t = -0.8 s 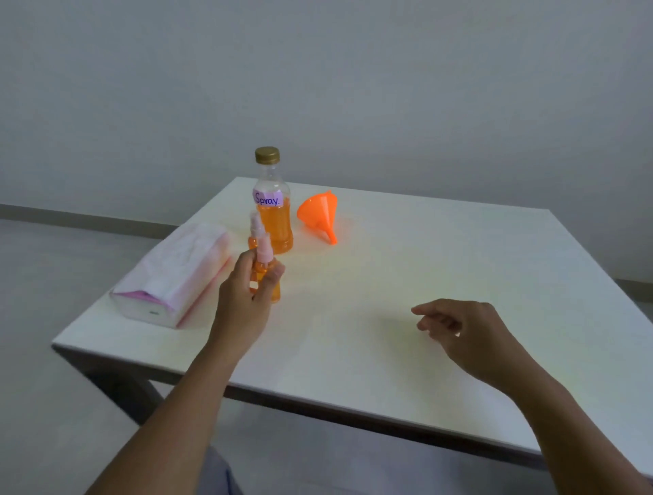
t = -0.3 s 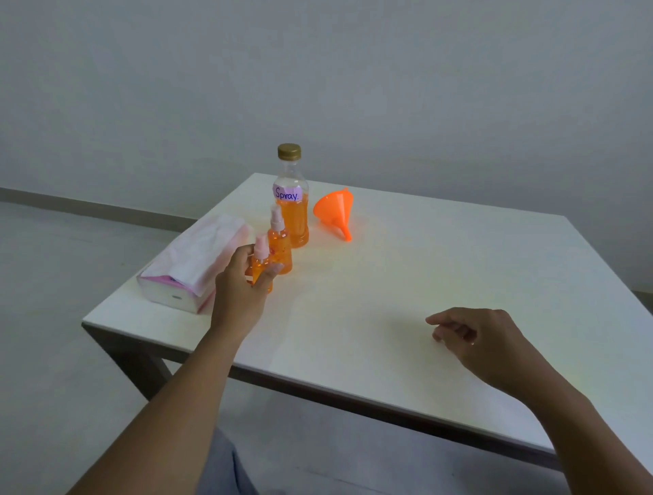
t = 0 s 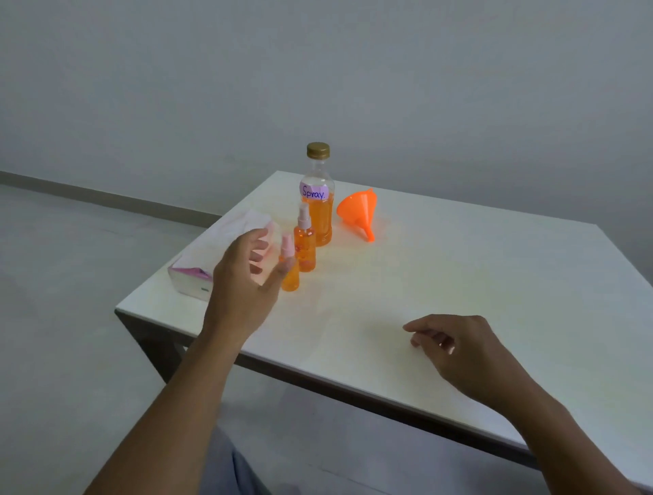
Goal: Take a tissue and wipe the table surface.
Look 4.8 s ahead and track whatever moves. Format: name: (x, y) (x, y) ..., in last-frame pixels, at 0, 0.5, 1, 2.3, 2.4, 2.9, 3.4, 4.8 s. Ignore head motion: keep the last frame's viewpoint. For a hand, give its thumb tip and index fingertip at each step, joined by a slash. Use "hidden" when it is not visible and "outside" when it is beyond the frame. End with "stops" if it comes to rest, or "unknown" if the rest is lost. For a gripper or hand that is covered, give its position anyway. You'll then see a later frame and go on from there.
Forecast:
white tissue sheet: hidden hidden (226, 256) (530, 340) (568, 326) (504, 281) (440, 275) (420, 256)
left hand: (290, 257)/(267, 232) (234, 266)/(216, 249) (224, 260)/(209, 251) (428, 288)/(434, 276) (430, 290)/(435, 277) (411, 296)/(414, 280) (395, 290)/(397, 277) (379, 298)/(374, 278)
right hand: (419, 340)/(405, 330) (251, 284)/(240, 265) (246, 250)/(234, 238) (560, 317)/(554, 334) (596, 308)/(599, 328) (509, 296)/(495, 276) (447, 298)/(418, 273) (410, 263)/(410, 258)

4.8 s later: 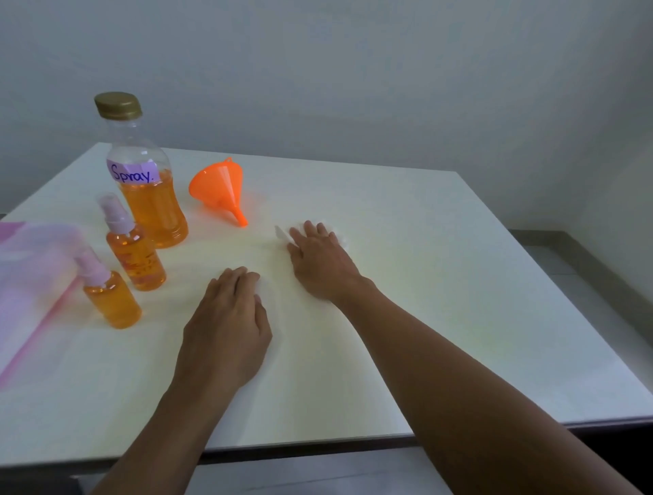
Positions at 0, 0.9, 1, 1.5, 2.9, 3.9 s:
white tissue sheet: (304, 235) (299, 269) (347, 287) hidden (445, 259) (494, 257)
left hand: (260, 302)/(251, 276) (255, 302)/(250, 275) (252, 302)/(250, 274) (256, 302)/(252, 274) (254, 306)/(245, 270) (267, 313)/(268, 278)
right hand: (293, 246)/(294, 238) (327, 309)/(303, 284) (370, 323)/(335, 289) (390, 257)/(383, 248) (466, 292)/(442, 268) (480, 288)/(478, 265)

